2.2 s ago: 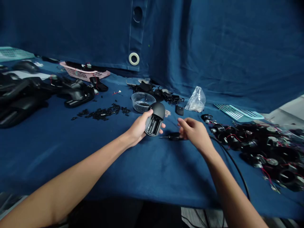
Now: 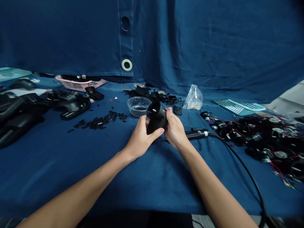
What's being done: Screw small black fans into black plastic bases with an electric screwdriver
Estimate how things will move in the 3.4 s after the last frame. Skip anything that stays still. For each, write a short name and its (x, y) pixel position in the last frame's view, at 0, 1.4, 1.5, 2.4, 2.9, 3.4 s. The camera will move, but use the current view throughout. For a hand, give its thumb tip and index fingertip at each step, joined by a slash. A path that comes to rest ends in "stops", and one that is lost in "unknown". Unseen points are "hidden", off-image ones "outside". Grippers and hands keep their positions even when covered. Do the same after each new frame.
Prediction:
assembled black device with battery compartment: (156, 118) (150, 119) (151, 119) (154, 124) (150, 122) (150, 121)
left hand: (162, 129)/(154, 120) (154, 126)/(145, 112) (154, 126)/(145, 112) (153, 121)/(149, 117) (147, 113)/(152, 114) (145, 111)/(154, 115)
right hand: (169, 107)/(155, 111) (157, 116)/(154, 107) (154, 118)/(154, 108) (160, 113)/(157, 111) (156, 118)/(160, 103) (155, 118)/(160, 104)

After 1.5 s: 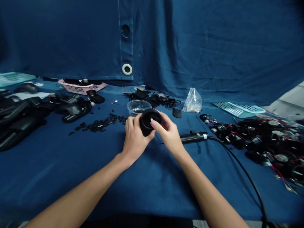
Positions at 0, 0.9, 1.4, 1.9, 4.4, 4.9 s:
assembled black device with battery compartment: (149, 122) (153, 126) (149, 125) (148, 124) (71, 102) (74, 102)
left hand: (153, 129)/(144, 115) (152, 123)/(148, 120) (146, 116)/(151, 117) (143, 114)/(152, 118) (78, 89)/(71, 89) (86, 88)/(78, 90)
right hand: (151, 121)/(152, 111) (159, 116)/(155, 114) (154, 121)/(159, 106) (153, 121)/(158, 108) (151, 126)/(148, 129) (150, 127)/(148, 129)

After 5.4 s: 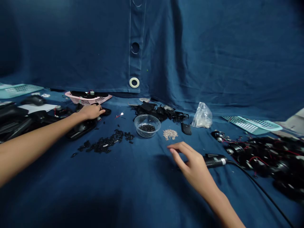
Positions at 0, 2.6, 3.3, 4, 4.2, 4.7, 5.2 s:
small black fan with motor and red wires: hidden hidden (178, 173) (162, 169) (157, 167) stops
left hand: (107, 109)/(100, 110) (139, 165)/(139, 159) (192, 198)/(189, 164) (170, 183)/(165, 154) (168, 181)/(161, 156) (146, 113)/(144, 114) (161, 109)/(158, 110)

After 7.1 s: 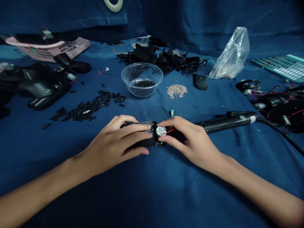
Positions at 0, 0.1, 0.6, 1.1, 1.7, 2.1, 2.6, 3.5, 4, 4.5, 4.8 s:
black electric screwdriver: (219, 124) (219, 124) (219, 124) (219, 124) (221, 126) (264, 128) hidden outside (262, 95) (255, 96) (253, 97)
small black fan with motor and red wires: (161, 132) (160, 133) (160, 133) (160, 135) (150, 135) (150, 139) (151, 141) stops
black plastic base: (140, 134) (140, 135) (143, 134) (143, 139) (171, 148) (172, 149) (174, 141) stops
tiny screw: hidden hidden hidden hidden hidden hidden hidden (189, 73) (179, 84) (182, 79) (186, 81)
left hand: (147, 151)/(152, 135) (147, 150)/(153, 135) (146, 149)/(153, 136) (150, 148)/(154, 136) (166, 142)/(155, 119) (156, 158)/(168, 128) (157, 80)/(151, 80) (184, 63)/(182, 71) (178, 69)/(172, 78) (185, 63)/(170, 77) unknown
right hand: (162, 139)/(159, 128) (162, 138)/(159, 128) (157, 152)/(154, 120) (176, 125)/(172, 104) (213, 113)/(240, 110) (259, 114)/(267, 114) unknown

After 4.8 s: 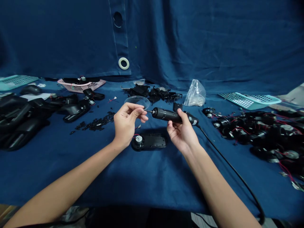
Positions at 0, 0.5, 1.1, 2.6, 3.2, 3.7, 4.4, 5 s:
black electric screwdriver: (174, 117) (210, 111) (181, 105) (157, 96) (148, 99) (141, 102) (144, 102) (145, 102)
tiny screw: (144, 110) (164, 115) hidden hidden hidden hidden hidden hidden
left hand: (144, 107)/(142, 109) (147, 140)/(147, 122) (144, 153)/(146, 135) stops
right hand: (179, 109)/(175, 116) (212, 100)/(207, 103) (170, 105)/(172, 104) (146, 101)/(152, 102) (137, 107)/(145, 103) (130, 103)/(138, 106) (133, 103)/(141, 110) (135, 103)/(140, 109)

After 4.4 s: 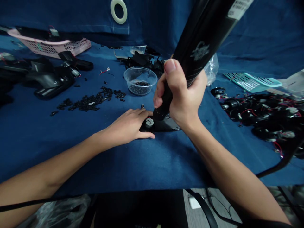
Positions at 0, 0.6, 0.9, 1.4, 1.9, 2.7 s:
black electric screwdriver: (195, 52) (196, 53) (196, 54) (195, 58) (196, 57) (201, 57)
right hand: (162, 59)/(170, 77) (165, 60)/(167, 76) (163, 61)/(168, 80) (163, 70)/(167, 76) (160, 58)/(172, 85) (166, 59)/(171, 84)

